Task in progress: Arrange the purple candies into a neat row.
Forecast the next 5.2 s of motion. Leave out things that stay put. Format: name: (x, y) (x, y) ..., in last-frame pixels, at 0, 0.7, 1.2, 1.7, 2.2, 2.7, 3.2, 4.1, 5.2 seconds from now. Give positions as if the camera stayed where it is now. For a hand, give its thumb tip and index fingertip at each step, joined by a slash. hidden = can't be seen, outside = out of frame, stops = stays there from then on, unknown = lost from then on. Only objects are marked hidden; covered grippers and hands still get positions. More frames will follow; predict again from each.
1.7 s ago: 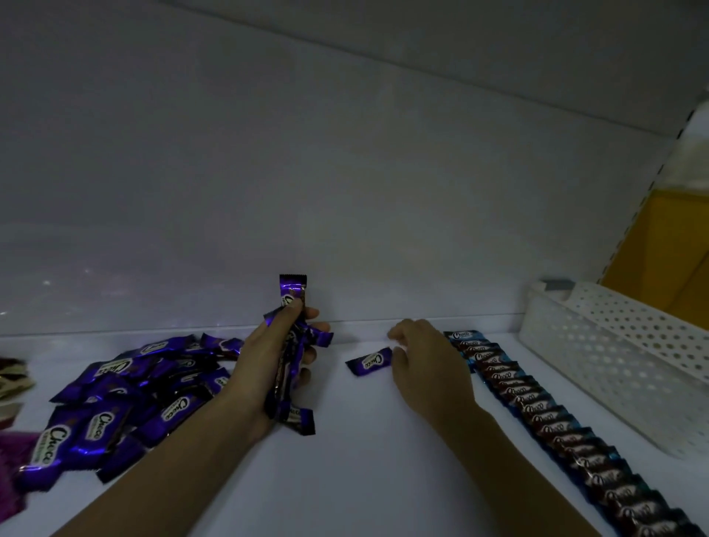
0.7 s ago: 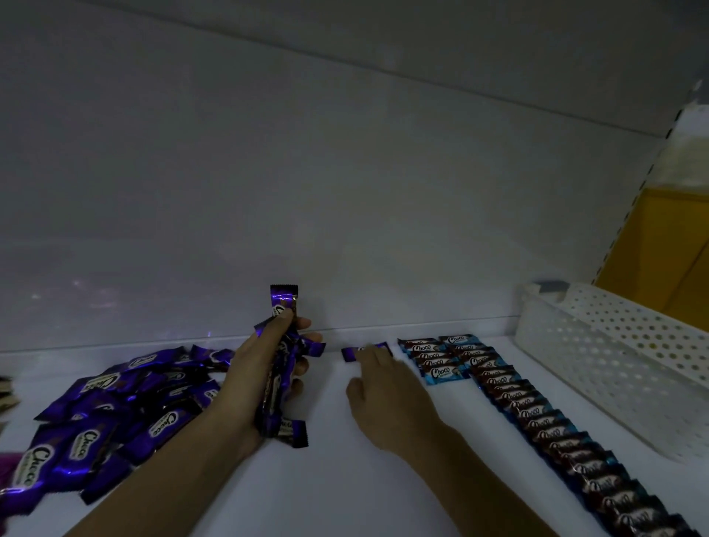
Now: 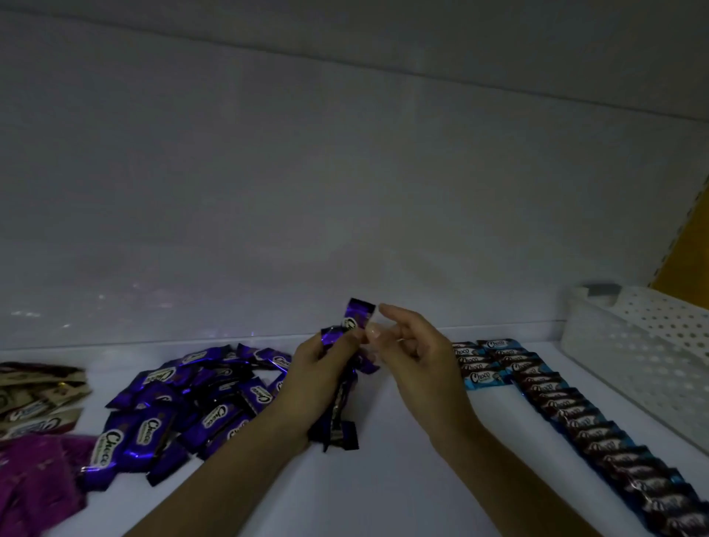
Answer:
bunch of purple candies: (339, 382) (326, 384) (328, 384) (328, 385) (331, 382) (320, 375) (323, 375) stops
purple Choco candy: (353, 320) (393, 389) (401, 391) (412, 387) (404, 357) (403, 360) stops
purple Choco candy: hidden hidden hidden hidden hidden (334, 421) (337, 443) (402, 401) (413, 363)
left hand: (358, 323)/(375, 347) (336, 315)/(356, 326) (335, 313)/(356, 326) (336, 313)/(357, 326) (335, 311)/(357, 325) (320, 306)/(345, 321) (325, 306)/(350, 324) stops
right hand: (367, 323)/(368, 309) (393, 375)/(409, 386) (390, 387)/(405, 373) (409, 381)/(405, 371) (407, 344)/(403, 324) (341, 373)/(340, 341) (329, 430)/(347, 408) (397, 391)/(411, 374) (411, 356)/(404, 342)

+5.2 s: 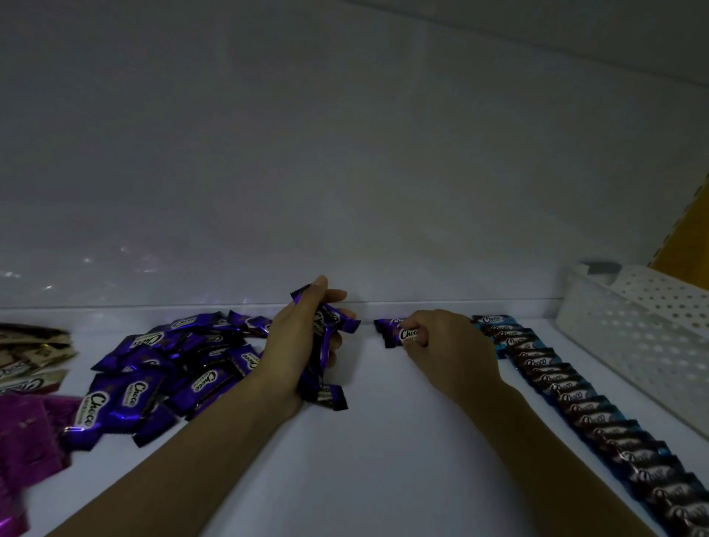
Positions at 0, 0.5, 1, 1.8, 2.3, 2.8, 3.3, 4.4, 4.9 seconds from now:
bunch of purple candies: (319, 348) (319, 347) (306, 336) (320, 338) (322, 342) (325, 350) stops
purple Choco candy: (326, 395) (326, 395) (308, 384) (382, 375) (418, 345) (409, 347) stops
purple Choco candy: hidden hidden hidden (340, 322) (342, 323) (351, 325) (374, 310) (384, 399) (418, 357)
left hand: (322, 277)/(348, 297) (321, 277)/(348, 297) (295, 268)/(331, 290) (320, 273)/(349, 295) (326, 277)/(351, 298) (346, 298)/(369, 295) (357, 310)/(366, 323) (349, 302)/(363, 308) (349, 301)/(364, 310)
right hand: (406, 328)/(400, 314) (408, 334)/(402, 308) (306, 401)/(315, 396) (379, 375)/(382, 365) (412, 340)/(405, 319) (345, 337)/(353, 305) (378, 317)/(372, 310) (382, 367)/(378, 363) (410, 353)/(421, 346)

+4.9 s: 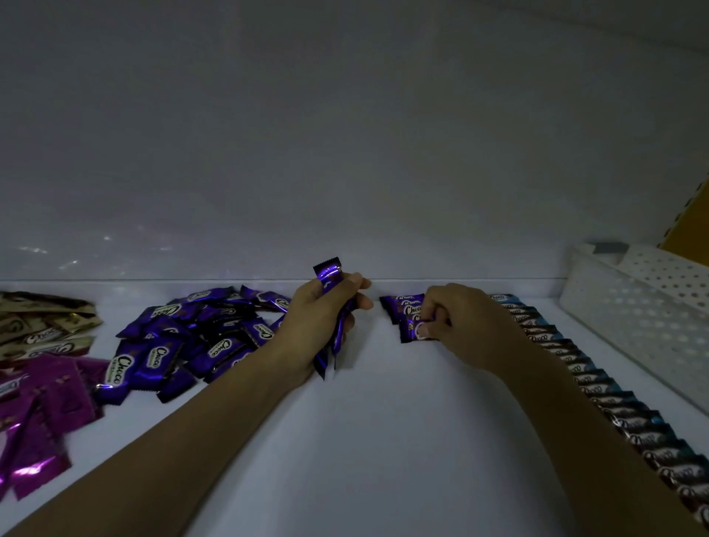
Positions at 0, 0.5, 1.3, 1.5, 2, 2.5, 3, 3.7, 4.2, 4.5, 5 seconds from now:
bunch of purple candies: (336, 323) (335, 324) (337, 325) (337, 325) (337, 326) (337, 326) (338, 327) (340, 363) (343, 340) stops
purple Choco candy: (332, 282) (333, 282) (336, 283) (336, 283) (335, 282) (336, 284) (337, 284) (384, 286) (416, 269) (417, 273) (429, 356)
left hand: (355, 275)/(369, 284) (361, 277)/(367, 279) (362, 280)/(366, 276) (364, 280)/(369, 282) (363, 280)/(369, 281) (363, 280)/(369, 282) (363, 282)/(368, 283) (386, 308)/(388, 324) (378, 301)/(392, 309) stops
right hand: (414, 326)/(424, 320) (414, 325)/(418, 308) (418, 326)/(420, 313) (421, 325)/(420, 309) (422, 323)/(412, 304) (422, 322)/(416, 306) (420, 317)/(412, 304) (398, 268)/(393, 276) (421, 261)/(425, 266) (415, 277)/(414, 267) (417, 347)/(410, 339)

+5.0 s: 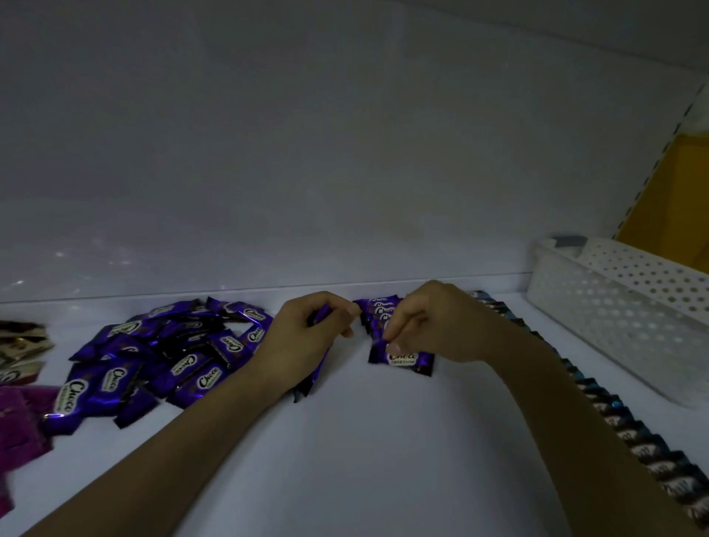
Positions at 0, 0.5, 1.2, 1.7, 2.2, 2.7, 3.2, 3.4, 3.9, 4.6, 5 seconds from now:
bunch of purple candies: (317, 349) (318, 349) (311, 346) (303, 312) (312, 297) (320, 304) (338, 319) (339, 319) (340, 319) (331, 318) (328, 317)
purple Choco candy: (401, 358) (405, 353) (386, 337) (389, 337) (389, 337) (389, 337) (389, 337) hidden hidden hidden hidden
purple Choco candy: hidden hidden hidden (308, 312) (358, 281) (395, 286) (408, 328) (407, 351) (403, 341) (400, 345) hidden
purple Choco candy: hidden hidden hidden hidden (297, 284) (305, 287) (327, 298) (328, 298) (329, 300) (405, 328) (408, 356)
left hand: (347, 305)/(360, 314) (349, 304)/(361, 312) (330, 289)/(348, 302) (310, 267)/(331, 293) (319, 280)/(331, 279) (323, 280)/(335, 280) (342, 296)/(353, 295) (343, 295)/(353, 295) (346, 299)/(357, 300) (337, 298)/(343, 302) (334, 295)/(341, 299)
right hand: (389, 350)/(381, 342) (398, 354)/(396, 343) (365, 325)/(382, 319) (293, 336)/(297, 294) (362, 279)/(355, 281) (398, 293)/(409, 273) (404, 319)/(398, 312) (400, 342)/(395, 333) (397, 328)/(391, 313) (399, 324)/(405, 323) (398, 344)/(394, 333)

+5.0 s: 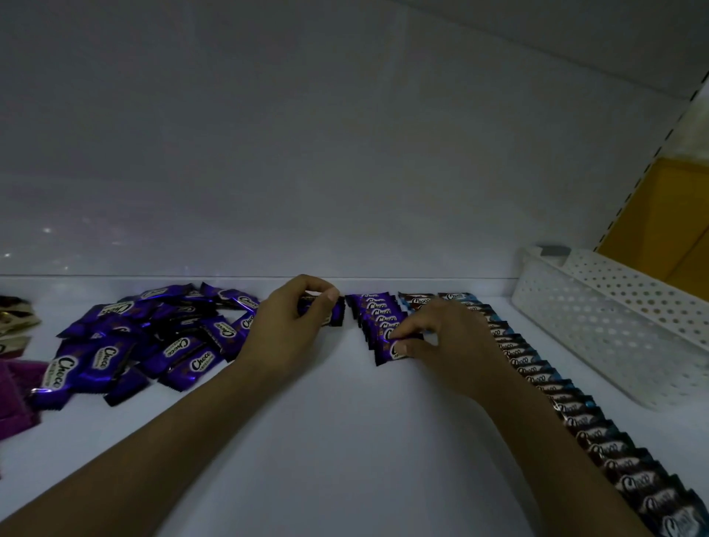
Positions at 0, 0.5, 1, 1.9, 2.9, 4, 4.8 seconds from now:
bunch of purple candies: (322, 308) (337, 307) (349, 317) (331, 301) (334, 301) (359, 310) hidden
purple Choco candy: hidden (346, 318) (370, 325) (381, 385) (407, 354) stops
purple Choco candy: hidden hidden (348, 309) (332, 298) (332, 298) (366, 301) (405, 287)
left hand: (330, 287)/(336, 291) (353, 291)/(354, 289) (367, 314)/(368, 308) (346, 291)/(348, 300) (342, 290)/(350, 304) (353, 294)/(372, 321) (348, 298)/(364, 296)
right hand: (389, 338)/(385, 328) (379, 307)/(387, 308) (382, 308)/(384, 303) (394, 395)/(387, 372) (411, 341)/(406, 340) (383, 319)/(369, 317) (401, 289)/(401, 258)

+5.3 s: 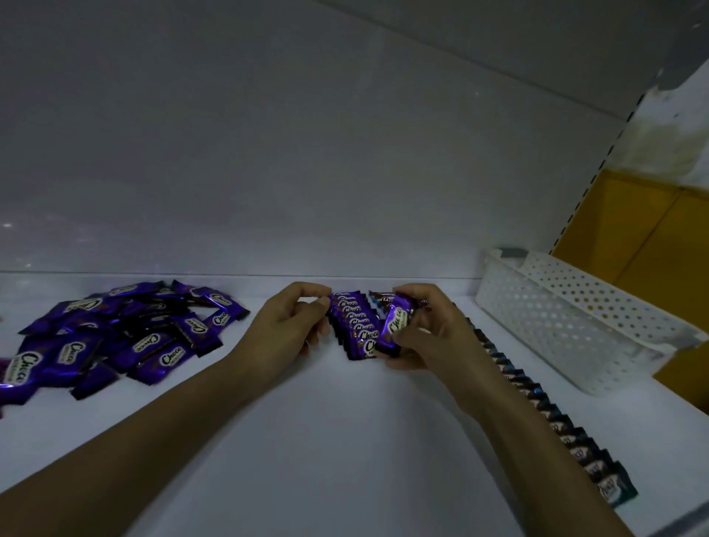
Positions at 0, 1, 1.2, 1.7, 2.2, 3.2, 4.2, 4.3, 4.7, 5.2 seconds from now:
purple Choco candy: (395, 322) (377, 360) (377, 357) (379, 358) (379, 358) hidden hidden hidden hidden hidden
purple Choco candy: hidden hidden hidden (339, 323) (390, 347) (387, 366) (380, 362) stops
heap of purple candies: (122, 334) (122, 334) (122, 334) (122, 334) (122, 334) (122, 334) (118, 330) (121, 331) (145, 322) (161, 309)
left hand: (323, 296)/(335, 293) (319, 295)/(333, 293) (317, 285)/(334, 293) (327, 250)/(377, 270) (311, 287)/(319, 296) (336, 322)/(335, 292) (209, 355)/(174, 282) (211, 354)/(174, 283) (200, 332)/(206, 288) (156, 293)/(164, 264)
right hand: (388, 333)/(390, 297) (381, 344)/(377, 343) (381, 344)/(382, 343) (332, 338)/(341, 302) (390, 346)/(389, 344) (383, 344)/(391, 343) (190, 316)/(170, 314) (200, 312)/(176, 309) (217, 301)/(198, 299) (222, 302)/(214, 278)

